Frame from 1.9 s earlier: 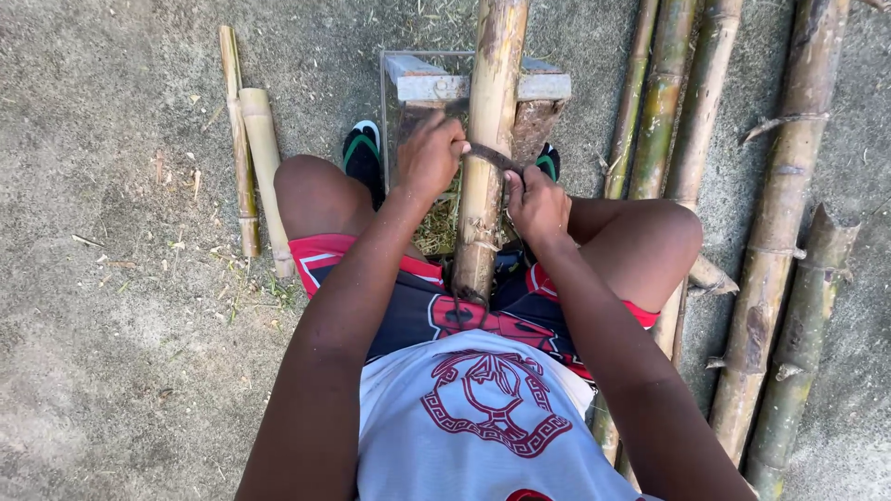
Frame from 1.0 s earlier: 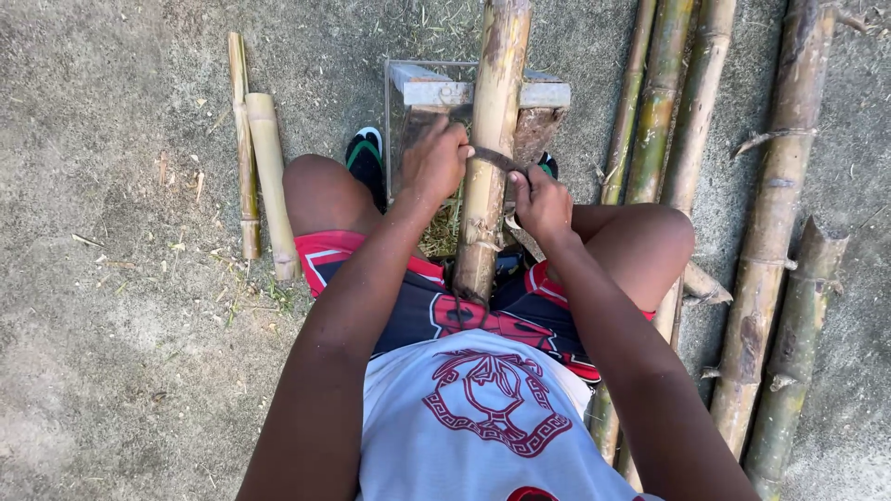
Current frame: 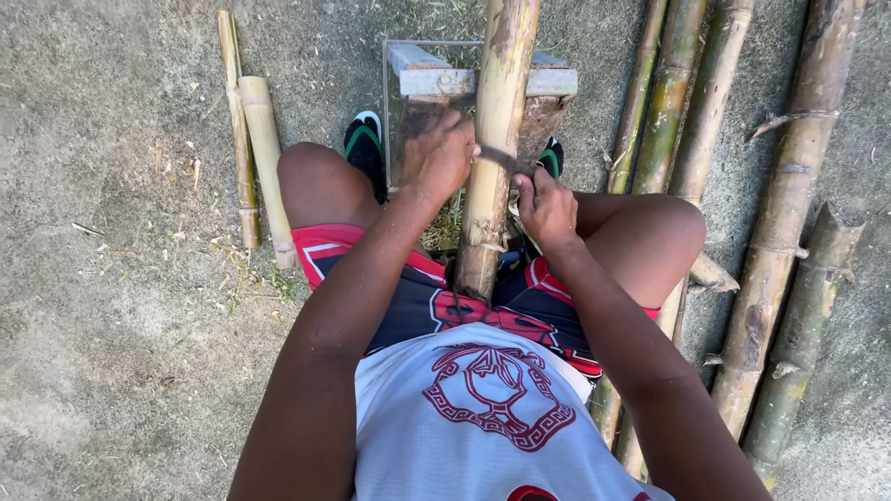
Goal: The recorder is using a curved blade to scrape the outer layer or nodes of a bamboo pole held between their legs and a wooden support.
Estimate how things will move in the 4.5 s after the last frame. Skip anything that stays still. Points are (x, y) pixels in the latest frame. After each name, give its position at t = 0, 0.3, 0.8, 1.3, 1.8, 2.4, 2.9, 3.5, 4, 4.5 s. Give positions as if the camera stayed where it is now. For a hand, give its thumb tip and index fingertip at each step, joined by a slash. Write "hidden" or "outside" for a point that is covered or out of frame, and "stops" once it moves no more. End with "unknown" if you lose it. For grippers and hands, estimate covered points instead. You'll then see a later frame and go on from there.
curved sickle blade: (501, 159) (498, 189) (501, 142) (506, 181) (495, 146) (494, 201) (500, 145) (503, 171) (494, 234) (497, 184)
left hand: (477, 150)/(468, 145) (473, 182)/(463, 179) (470, 137)/(458, 135) (477, 162)/(470, 163) (466, 138)/(453, 137) (466, 192)/(457, 188) (469, 133)/(457, 135) (474, 168)/(465, 167) (465, 240)/(453, 239) (467, 180)/(456, 179)
right hand: (518, 177)/(532, 188) (516, 205)/(528, 213) (515, 155)/(527, 159) (521, 192)/(530, 204) (512, 159)/(526, 165) (514, 208)/(526, 214) (517, 157)/(525, 164) (520, 184)/(533, 191) (513, 243)/(528, 243) (515, 194)/(530, 199)

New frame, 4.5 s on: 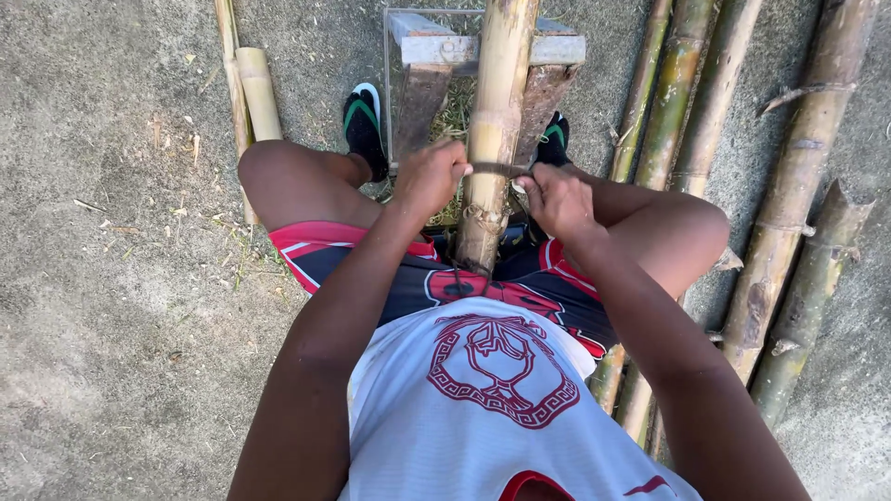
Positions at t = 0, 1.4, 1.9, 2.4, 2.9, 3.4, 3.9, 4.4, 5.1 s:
curved sickle blade: (500, 168) (501, 197) (501, 141) (492, 203) (501, 136) (495, 195) (499, 175) (503, 127) (491, 221)
left hand: (469, 164)/(458, 164) (468, 195)/(459, 197) (472, 135)/(459, 142) (464, 205)/(451, 207) (474, 128)/(463, 129) (467, 197)/(461, 192) (471, 172)/(460, 174) (472, 120)/(465, 115) (465, 228)/(456, 225)
right hand: (519, 179)/(534, 184) (519, 208)/(533, 211) (522, 155)/(537, 160) (513, 207)/(526, 208) (518, 148)/(525, 152) (512, 202)/(523, 207) (520, 184)/(533, 190) (519, 139)/(524, 139) (512, 224)/(513, 221)

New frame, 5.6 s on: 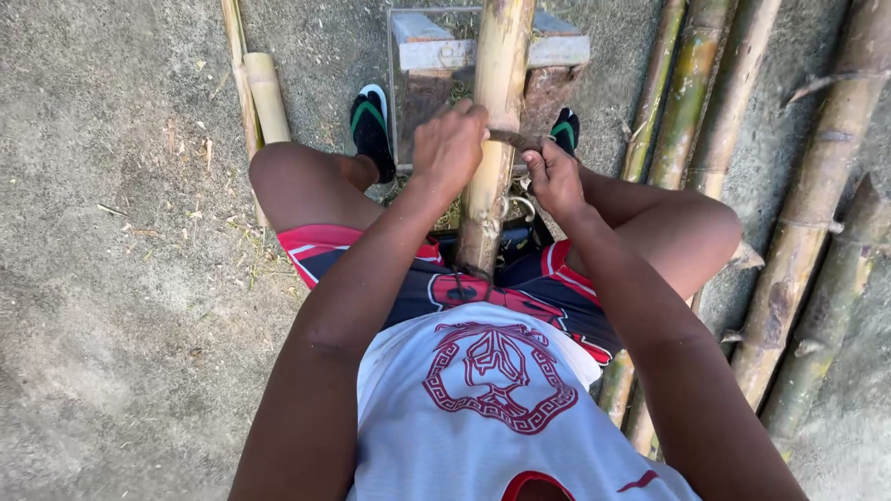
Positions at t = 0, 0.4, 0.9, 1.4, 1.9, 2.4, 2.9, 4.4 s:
curved sickle blade: (512, 138) (501, 188) (501, 173) (501, 175) (500, 175) (559, 100) (555, 99) (488, 92)
curled bamboo shavings: (510, 213) (510, 213) (510, 213) (510, 213) (510, 213) (516, 248) (480, 271) hidden
left hand: (480, 131)/(475, 127) (466, 190)/(462, 188) (466, 174)/(460, 169) (470, 176)/(458, 175) (457, 207)/(459, 193) (486, 217)/(495, 209) (452, 253)/(467, 243) (479, 193)/(467, 214)
right hand: (525, 151)/(527, 149) (518, 197)/(525, 200) (521, 181)/(530, 182) (517, 184)/(522, 183) (537, 187)/(542, 195) (582, 145)/(568, 163) (578, 141)/(564, 161) (490, 139)/(517, 129)

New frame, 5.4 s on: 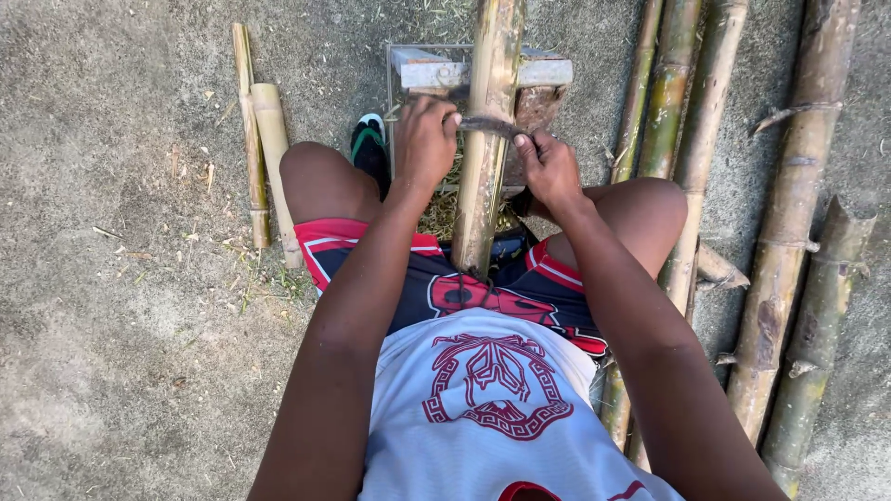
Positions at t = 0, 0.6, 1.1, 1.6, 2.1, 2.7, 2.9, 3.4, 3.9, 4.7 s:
curved sickle blade: (494, 125) (498, 168) (494, 224) (499, 146) (502, 177) (497, 147) (498, 147) (508, 160) (496, 151) (495, 144)
left hand: (456, 119)/(452, 111) (464, 162)/(459, 164) (461, 229)/(453, 231) (465, 142)/(458, 142) (474, 162)/(467, 163) (463, 136)/(456, 135) (467, 136)/(460, 136) (483, 144)/(481, 144) (466, 136)/(460, 136) (464, 131)/(457, 130)
right hand: (518, 138)/(530, 155) (520, 178)/(534, 184) (515, 229)/(529, 233) (519, 160)/(537, 172) (524, 194)/(534, 206) (518, 163)/(533, 175) (520, 162)/(534, 171) (526, 180)/(527, 188) (519, 167)/(535, 180) (517, 161)/(533, 174)

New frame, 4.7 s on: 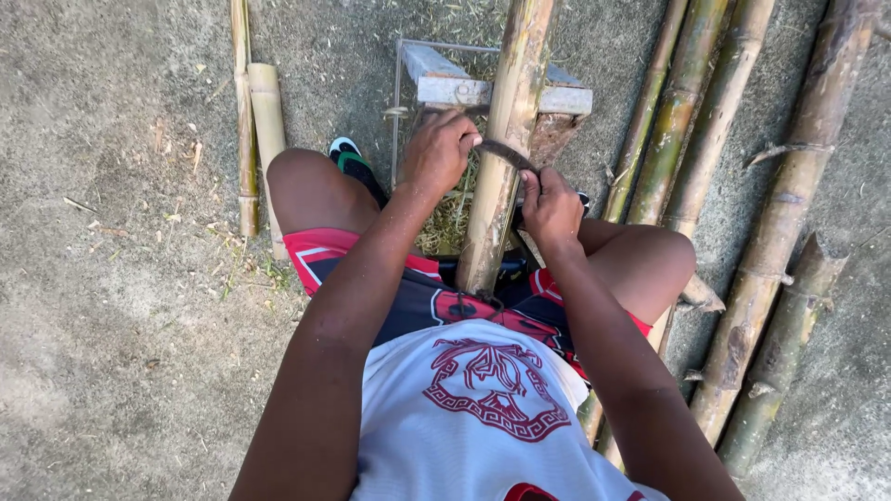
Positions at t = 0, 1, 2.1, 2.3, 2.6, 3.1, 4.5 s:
curved sickle blade: (507, 153) (505, 155) (508, 172) (508, 205) (497, 202) (502, 197) (498, 193)
left hand: (478, 138)/(471, 136) (477, 143)/(470, 140) (482, 164)/(476, 163) (482, 200)/(475, 200) (467, 199)/(461, 200) (471, 185)/(468, 189) (466, 194)/(462, 200)
right hand: (527, 172)/(540, 186) (525, 176)/(540, 186) (527, 189)/(541, 203) (527, 221)/(539, 232) (525, 213)/(531, 215) (522, 210)/(532, 219) (521, 203)/(529, 210)

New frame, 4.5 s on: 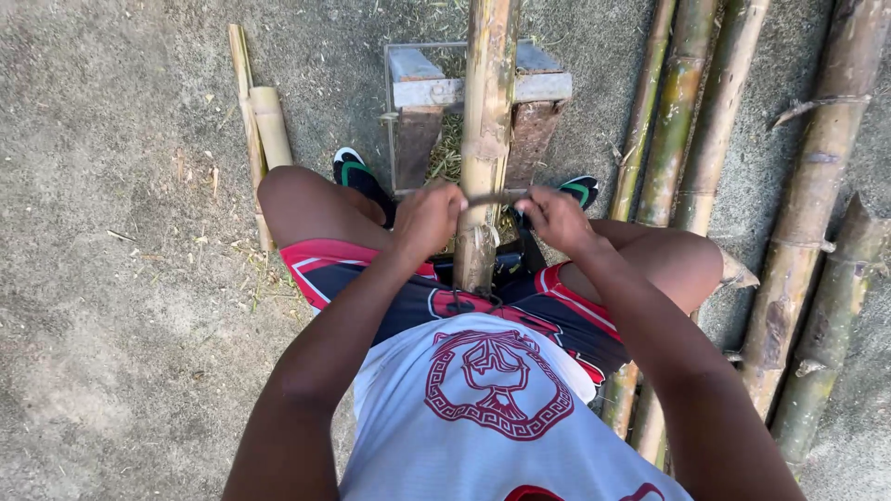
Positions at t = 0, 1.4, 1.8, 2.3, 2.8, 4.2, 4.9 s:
curved sickle blade: (494, 198) (499, 177) (491, 233) (500, 165) (499, 212) (504, 140) (508, 141)
left hand: (460, 202)/(457, 208) (467, 171)/(463, 174) (465, 236)/(458, 237) (465, 153)/(466, 156) (461, 229)/(466, 223) (479, 140)/(476, 137) (484, 137)/(477, 134)
right hand: (520, 206)/(530, 212) (520, 188)/(528, 190) (517, 232)/(528, 232) (515, 175)/(522, 184) (529, 220)/(531, 228) (523, 149)/(523, 136) (524, 156)/(528, 156)

